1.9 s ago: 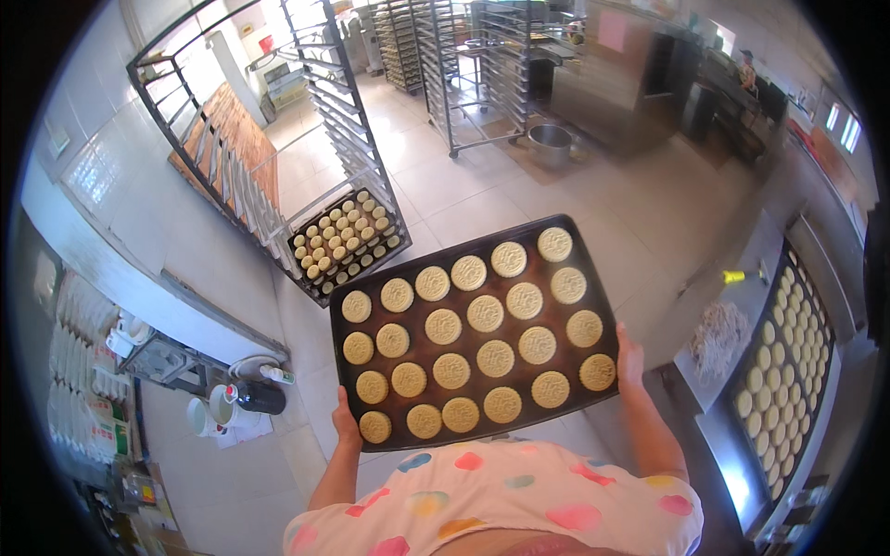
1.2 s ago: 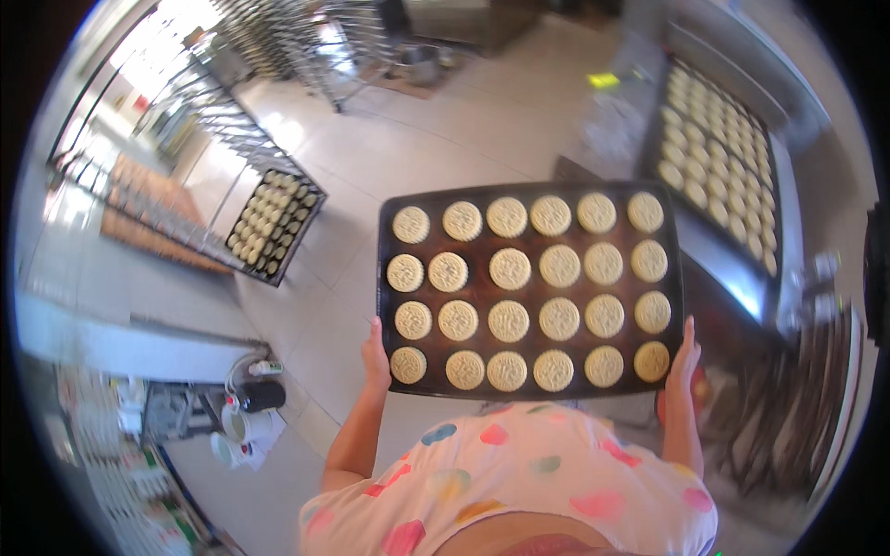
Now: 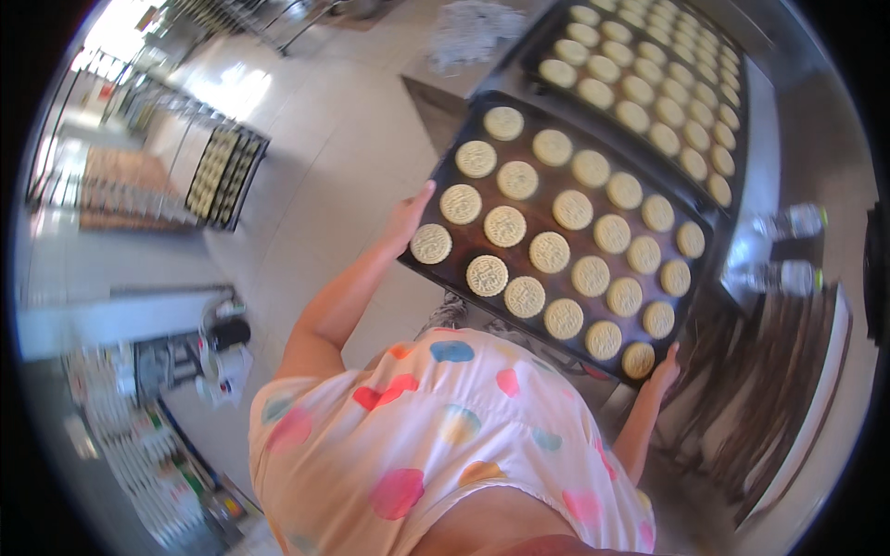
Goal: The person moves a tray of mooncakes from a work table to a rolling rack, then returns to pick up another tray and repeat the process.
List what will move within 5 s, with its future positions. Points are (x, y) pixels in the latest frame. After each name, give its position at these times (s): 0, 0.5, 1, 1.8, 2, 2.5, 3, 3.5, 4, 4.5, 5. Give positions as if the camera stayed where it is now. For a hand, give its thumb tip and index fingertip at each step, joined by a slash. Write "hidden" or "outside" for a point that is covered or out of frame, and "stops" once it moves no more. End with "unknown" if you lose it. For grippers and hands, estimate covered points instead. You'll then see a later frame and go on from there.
dark baking tray of mooncakes: (560, 239) (576, 232) (579, 237) (576, 234) (579, 236) (581, 233) (575, 234) (573, 234) (580, 239) (580, 228) (587, 231)
round patterned mooncake: (487, 275) (487, 275) (487, 275) (487, 275) (487, 275) (491, 261) (492, 260) (483, 257) stops
left hand: (423, 187)/(430, 209) (425, 184)/(440, 201) (427, 180)/(439, 197) (428, 178)/(438, 193) (428, 177)/(435, 194) (432, 178)/(436, 198) (438, 179)/(449, 199) (437, 180)/(452, 202) (430, 177)/(436, 195) (427, 173)/(430, 186) (437, 172)/(443, 190)
right hand: (678, 341)/(668, 346) (676, 341)/(666, 347) (677, 342)/(667, 348) (677, 340)/(669, 346) (671, 335)/(684, 336) (481, 269)/(502, 244) (478, 266)/(498, 246) (524, 274)/(538, 265) (673, 364)/(662, 360) (665, 343)/(657, 343) (668, 347)/(657, 347)

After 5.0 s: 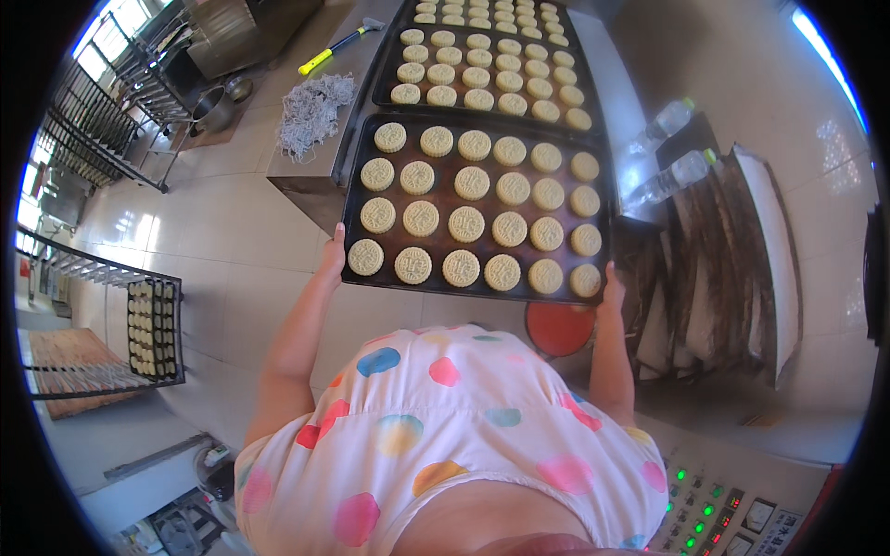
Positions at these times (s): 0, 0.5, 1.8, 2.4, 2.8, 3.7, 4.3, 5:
dark baking tray of mooncakes: (483, 208) (480, 204) (479, 205) (479, 199) stops
left hand: (336, 226)/(348, 242) (338, 221)/(345, 236) (336, 222)/(340, 237) (337, 214)/(342, 229) (339, 213)/(343, 228) (339, 206)/(342, 220) stops

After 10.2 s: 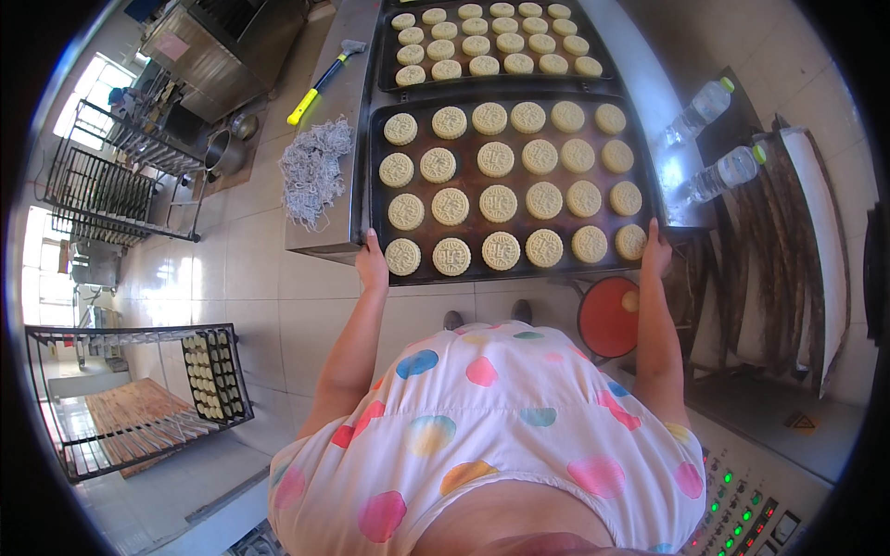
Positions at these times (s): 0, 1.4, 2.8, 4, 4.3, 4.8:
dark baking tray of mooncakes: (515, 183) (514, 183) (515, 180) (509, 141) (507, 133) (507, 126)
left hand: (371, 230)/(378, 248) (372, 230)/(378, 250) (372, 227)/(378, 241) (398, 229)/(405, 226) (397, 216)/(405, 215) (397, 207)/(403, 205)
right hand: (654, 219)/(654, 229) (654, 218)/(654, 232) (657, 220)/(653, 229) (627, 209)/(620, 202) (624, 198)/(617, 193) (623, 190)/(614, 187)

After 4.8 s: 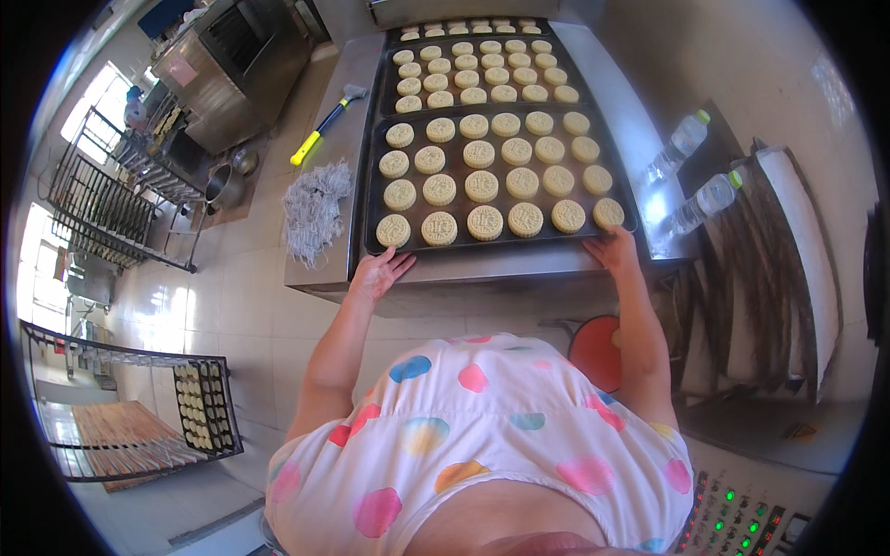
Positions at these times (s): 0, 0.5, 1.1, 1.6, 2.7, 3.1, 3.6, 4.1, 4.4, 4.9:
left hand: (392, 248)/(398, 247) (394, 253)/(398, 252) (416, 390)/(415, 396) (391, 400)/(393, 403) (294, 464)/(300, 465) (269, 469)/(275, 467) (216, 453)/(222, 453) (214, 443)/(215, 444) (223, 448)/(225, 449) (221, 461)/(232, 458)
right hand: (608, 228)/(600, 225) (591, 231)/(583, 230) (517, 290)/(507, 293) (429, 309)/(422, 311) (249, 335)/(253, 339) (217, 356)/(223, 359) (204, 377)/(210, 376) (203, 376)/(203, 375) (211, 374)/(212, 372) (198, 353)/(206, 351)

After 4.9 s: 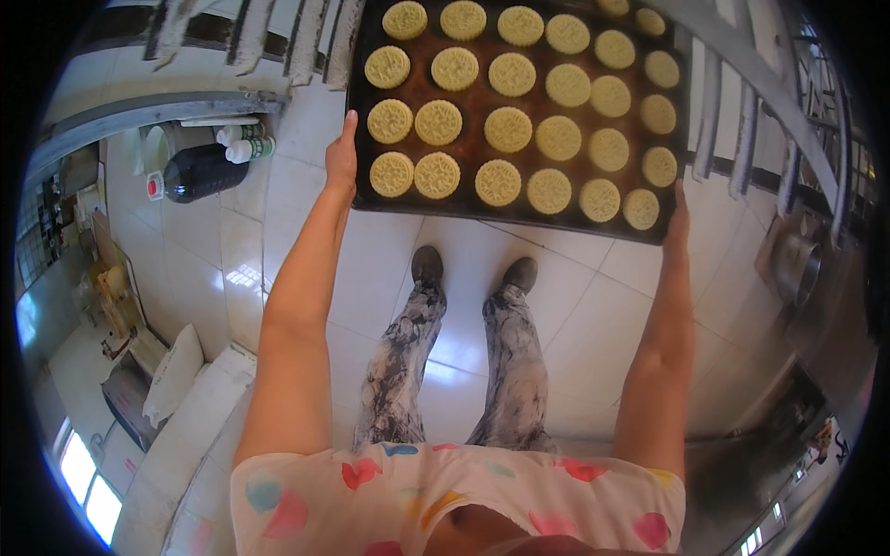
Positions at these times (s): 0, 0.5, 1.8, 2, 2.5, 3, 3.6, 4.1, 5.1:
dark baking tray of mooncakes: (521, 111) (482, 347) outside outside outside outside (456, 538) (460, 537) (463, 526)
left hand: (347, 119)/(362, 140) (308, 313)/(318, 343) (332, 531)/(378, 496) (358, 520)/(397, 485) (413, 551)/(442, 512) outside/(453, 518) (433, 523)/(443, 494) (440, 523)/(450, 488) (447, 520)/(450, 485)
right hand: (679, 185)/(666, 183) (630, 379)/(606, 385) outside outside outside outside outside outside outside

